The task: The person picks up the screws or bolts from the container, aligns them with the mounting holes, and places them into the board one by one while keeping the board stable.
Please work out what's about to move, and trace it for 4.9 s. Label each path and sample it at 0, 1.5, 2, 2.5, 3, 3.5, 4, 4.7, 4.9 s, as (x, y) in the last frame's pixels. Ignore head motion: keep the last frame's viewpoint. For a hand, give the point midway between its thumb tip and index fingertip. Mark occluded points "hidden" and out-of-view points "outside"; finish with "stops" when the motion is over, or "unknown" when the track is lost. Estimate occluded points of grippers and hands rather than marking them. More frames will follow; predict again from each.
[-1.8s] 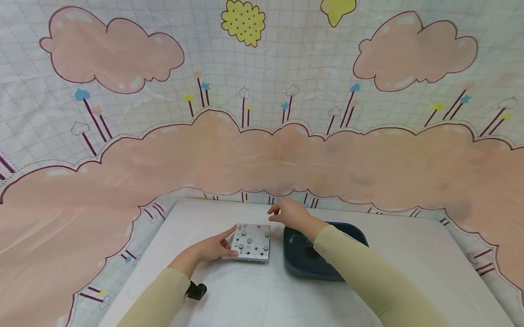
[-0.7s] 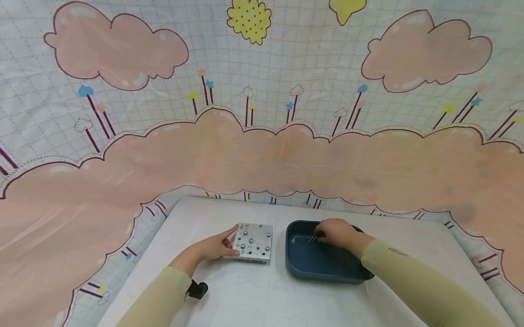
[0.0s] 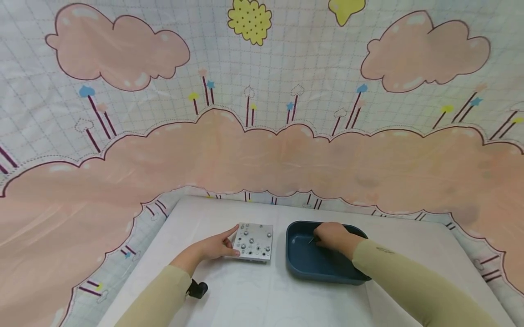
small silver screw: (311, 240) hidden hidden (307, 240) (290, 230) (264, 230) (246, 233) (240, 238) (241, 238)
right hand: (312, 244) (306, 250) (306, 247) (300, 238) (285, 232) (258, 230) (240, 235) (234, 238) (235, 237)

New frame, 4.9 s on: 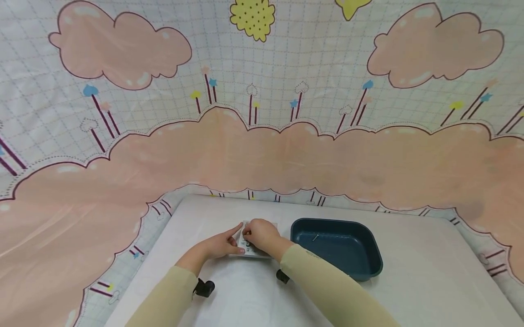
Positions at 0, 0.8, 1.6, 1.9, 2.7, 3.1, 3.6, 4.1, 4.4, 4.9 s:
right hand: (238, 236) (267, 223) (306, 233) (310, 238) (313, 243) (313, 245) (312, 243) (313, 242) (314, 244) (313, 248)

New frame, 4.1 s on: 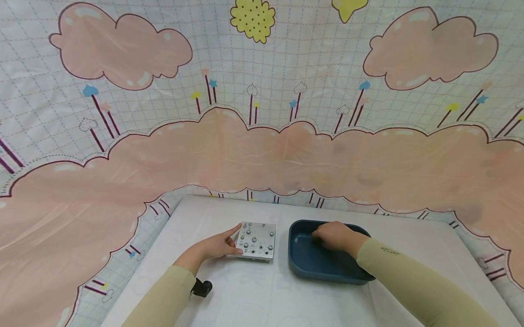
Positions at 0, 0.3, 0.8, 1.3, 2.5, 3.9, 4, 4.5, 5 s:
small silver screw: hidden hidden hidden hidden hidden (313, 241) (312, 240) (283, 237) (263, 242)
right hand: (312, 241) (313, 243) (312, 247) (313, 253) (309, 251) (306, 242) (305, 240) (278, 236) (257, 241)

